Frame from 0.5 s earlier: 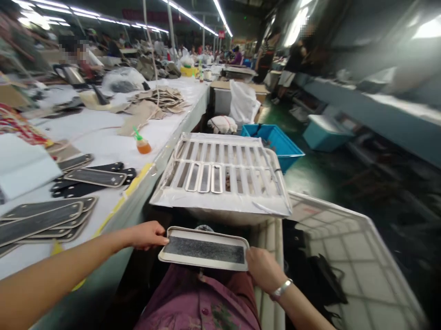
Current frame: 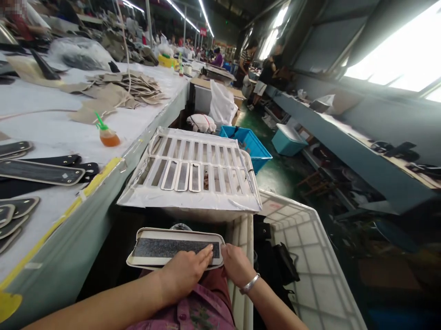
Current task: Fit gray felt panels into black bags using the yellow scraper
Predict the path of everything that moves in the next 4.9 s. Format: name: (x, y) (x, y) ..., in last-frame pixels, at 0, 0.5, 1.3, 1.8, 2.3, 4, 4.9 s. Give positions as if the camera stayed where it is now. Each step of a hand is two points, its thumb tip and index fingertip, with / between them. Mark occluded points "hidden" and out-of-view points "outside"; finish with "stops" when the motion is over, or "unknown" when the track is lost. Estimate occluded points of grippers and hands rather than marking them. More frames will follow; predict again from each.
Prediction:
black bag with gray felt panel: (177, 249) (178, 248) (177, 247) (175, 247) (184, 250) (186, 253) (178, 248)
left hand: (198, 272)/(214, 253) (201, 272)/(214, 253) (194, 269)/(213, 253) (194, 271)/(213, 251) (137, 227)/(135, 231) (195, 245)/(208, 238) (138, 242)/(161, 233)

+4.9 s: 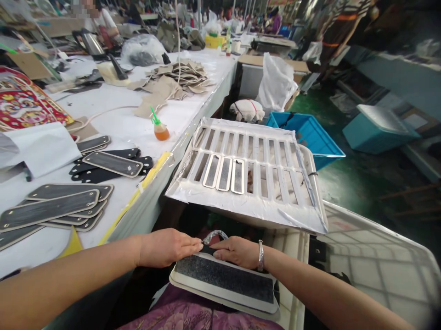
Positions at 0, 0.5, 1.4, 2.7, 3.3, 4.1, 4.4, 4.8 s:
black bag with gray felt panel: (225, 278) (228, 267) (231, 274) (227, 276) (229, 275) (230, 269) (228, 268) (222, 267)
left hand: (183, 256)/(206, 251) (190, 257)/(205, 246) (257, 297)/(254, 303) (255, 287)/(255, 281) (230, 289)/(224, 294) (205, 274)/(202, 277) (202, 272)/(201, 274) (172, 268)/(176, 272)

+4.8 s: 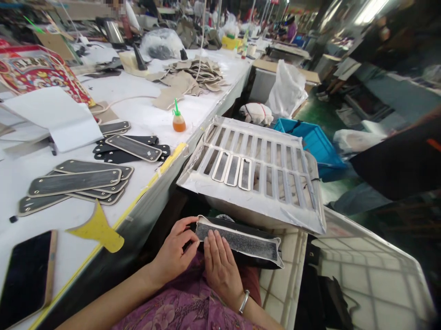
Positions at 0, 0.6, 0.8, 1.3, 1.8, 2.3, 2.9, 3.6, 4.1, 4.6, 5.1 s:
black bag with gray felt panel: (238, 244) (241, 247) (242, 245) (245, 251) stops
left hand: (194, 240)/(197, 244) (220, 256)/(231, 228) (230, 264)/(243, 229) (214, 256)/(221, 232) (205, 251)/(204, 251) (204, 250)/(204, 249) (202, 251)/(205, 245) (205, 258)/(206, 260) (208, 259)/(213, 254) (220, 260)/(219, 265) (220, 253)/(219, 256)
right hand: (209, 258)/(204, 239) (241, 284)/(253, 248) (232, 283)/(247, 242) (274, 276)/(273, 258) (221, 260)/(218, 249) (218, 256)/(218, 250) (217, 261)/(218, 250) (220, 259)/(213, 253) (226, 262)/(221, 248) (232, 265)/(231, 260) (238, 265)/(236, 249)

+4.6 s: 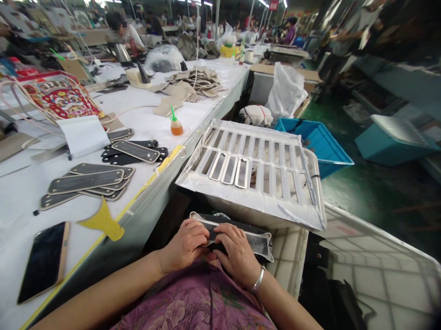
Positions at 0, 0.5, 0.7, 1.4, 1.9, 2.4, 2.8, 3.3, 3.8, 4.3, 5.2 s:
left hand: (206, 245)/(205, 249) (206, 238)/(205, 242) (207, 237)/(207, 241) (201, 238)/(204, 231) (195, 232)/(195, 237) (188, 232)/(193, 214) (192, 229)/(197, 207) (212, 251)/(227, 218) (226, 252)/(238, 222) (243, 255)/(249, 223) (206, 220)/(211, 215)
right hand: (217, 250)/(216, 245) (223, 251)/(220, 235) (231, 258)/(230, 241) (213, 258)/(212, 238) (206, 261)/(204, 240) (197, 253)/(192, 234) (217, 256)/(218, 233) (248, 271)/(239, 274) (259, 256)/(247, 265) (254, 244)/(245, 261) (258, 260)/(257, 249)

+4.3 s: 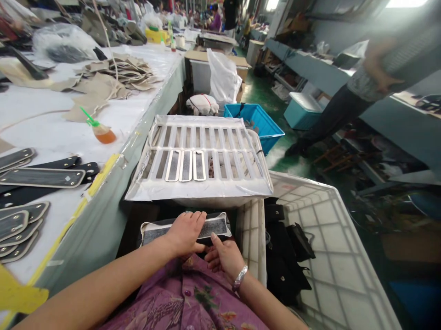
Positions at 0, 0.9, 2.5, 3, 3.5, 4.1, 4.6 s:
black bag with gray felt panel: (186, 232) (182, 244) (165, 259) (167, 250) (162, 260) (173, 263) (171, 264)
left hand: (204, 249)/(205, 216) (153, 233)/(162, 223) unknown
right hand: (212, 234)/(207, 254) (214, 249)/(213, 238) (146, 276)/(156, 224) (150, 261)/(160, 220) (164, 265)/(160, 247) (153, 271)/(153, 262) (150, 270)/(152, 261)

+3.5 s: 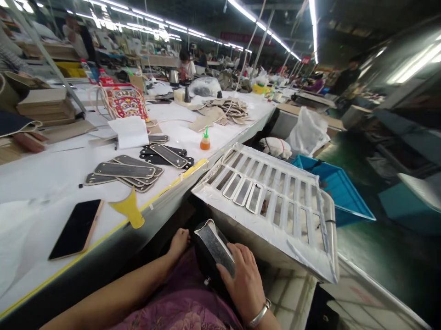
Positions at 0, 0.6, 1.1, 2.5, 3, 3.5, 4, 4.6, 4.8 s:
black bag with gray felt panel: (222, 259) (227, 270) (225, 268) (227, 271) (228, 268) (229, 264) (230, 268) stops
left hand: (199, 236)/(200, 235) (195, 247)/(200, 241) (198, 245)/(202, 240) (197, 236)/(198, 238) (195, 238)/(196, 238) (205, 241)/(204, 241) (206, 251)/(202, 251) stops
right hand: (222, 265)/(224, 248) (207, 262)/(210, 255) (206, 260)/(209, 254) (207, 247)/(203, 248) (208, 247)/(203, 248) (218, 275)/(218, 265) (217, 272)/(219, 266) (214, 263)/(213, 260) (214, 261)/(212, 262)

